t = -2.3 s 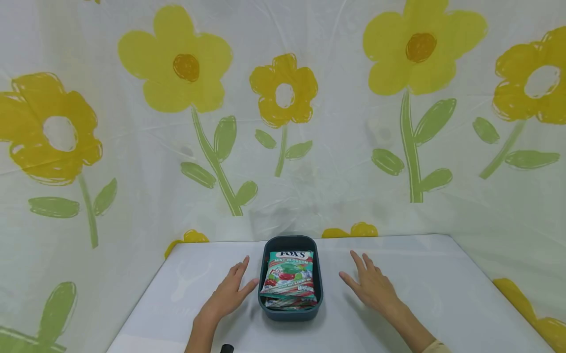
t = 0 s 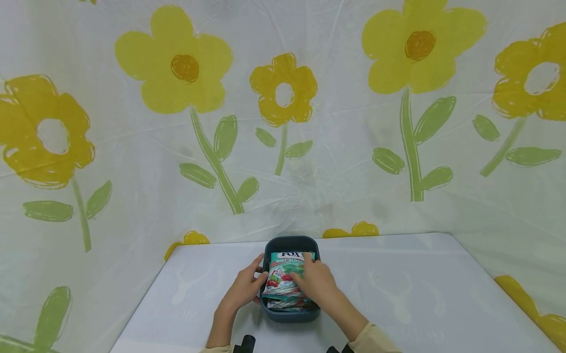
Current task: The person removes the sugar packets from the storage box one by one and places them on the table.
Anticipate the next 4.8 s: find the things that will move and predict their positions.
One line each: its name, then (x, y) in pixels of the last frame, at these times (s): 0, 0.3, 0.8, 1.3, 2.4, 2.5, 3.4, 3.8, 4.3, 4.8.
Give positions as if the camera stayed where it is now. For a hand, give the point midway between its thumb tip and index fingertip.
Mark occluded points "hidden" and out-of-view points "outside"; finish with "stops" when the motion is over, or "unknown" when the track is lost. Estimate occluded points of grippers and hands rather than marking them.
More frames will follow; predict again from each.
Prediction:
teal Fox's mint candy packet: (287, 274) (287, 273) (287, 273) (289, 272) (285, 271) (285, 270) (290, 267) (293, 262) (299, 259) (310, 255)
right hand: (296, 267) (294, 268) (294, 262) (296, 258) (291, 249) (291, 248) (299, 247) (301, 245) (308, 241) (320, 240)

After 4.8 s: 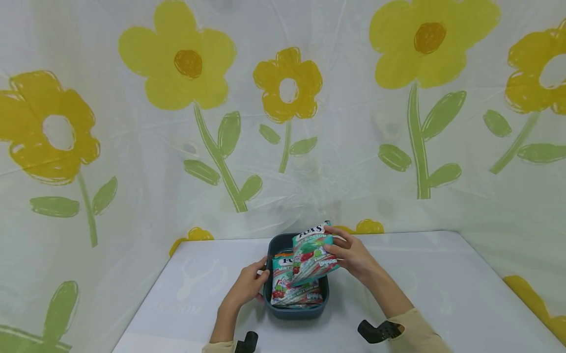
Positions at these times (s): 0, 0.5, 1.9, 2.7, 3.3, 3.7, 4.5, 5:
teal Fox's mint candy packet: (314, 253) (325, 252) (350, 250) (352, 255) (348, 259) (347, 259) (349, 262) (349, 263)
right hand: (324, 238) (336, 237) (363, 236) (364, 240) (359, 245) (357, 242) (358, 252) (357, 258)

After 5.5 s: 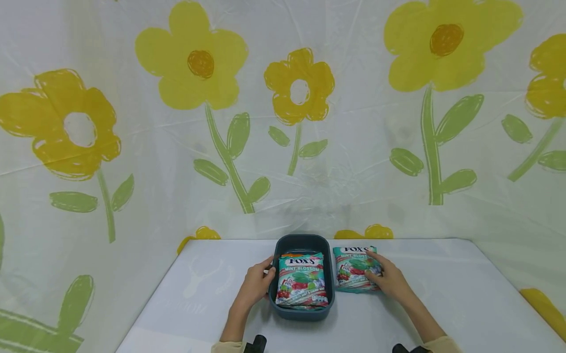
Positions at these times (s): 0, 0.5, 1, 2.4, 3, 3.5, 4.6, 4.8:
right hand: (367, 265) (363, 269) (366, 277) (348, 275) (336, 275) (322, 278) (294, 276) (295, 276)

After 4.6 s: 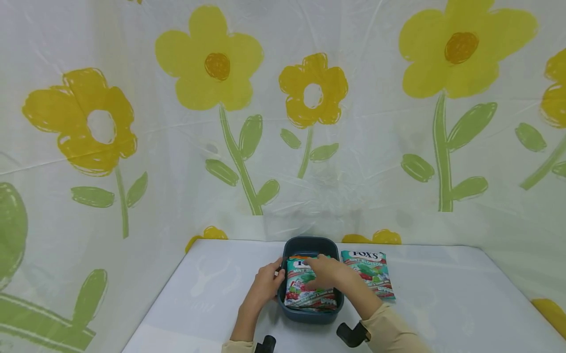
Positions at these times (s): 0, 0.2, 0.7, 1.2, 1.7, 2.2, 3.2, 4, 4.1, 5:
right hand: (303, 278) (303, 277) (307, 278) (310, 279) (308, 272) (306, 261) (300, 254) (302, 262) (302, 261) (310, 256)

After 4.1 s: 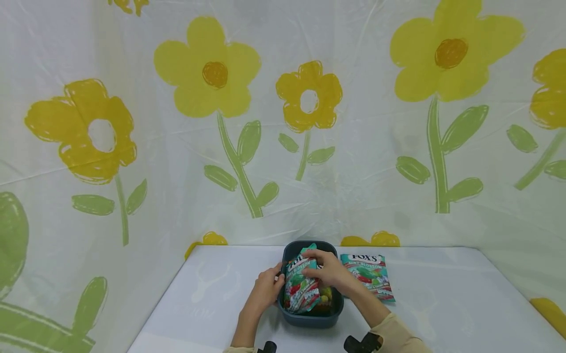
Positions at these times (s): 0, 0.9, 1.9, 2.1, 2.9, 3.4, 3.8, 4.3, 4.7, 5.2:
teal Fox's mint candy packet: (302, 280) (306, 277) (313, 274) (317, 273) (330, 270) (341, 270) (352, 269) (368, 266) (380, 267) (391, 268)
right hand: (301, 264) (309, 259) (321, 255) (325, 255) (337, 253) (349, 252) (361, 251) (381, 250) (394, 250) (407, 253)

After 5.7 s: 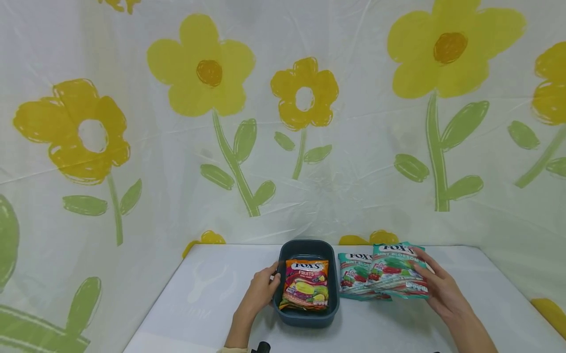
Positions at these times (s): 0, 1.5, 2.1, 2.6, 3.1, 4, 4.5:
teal Fox's mint candy packet: (398, 271) hidden (410, 273) (409, 275) stops

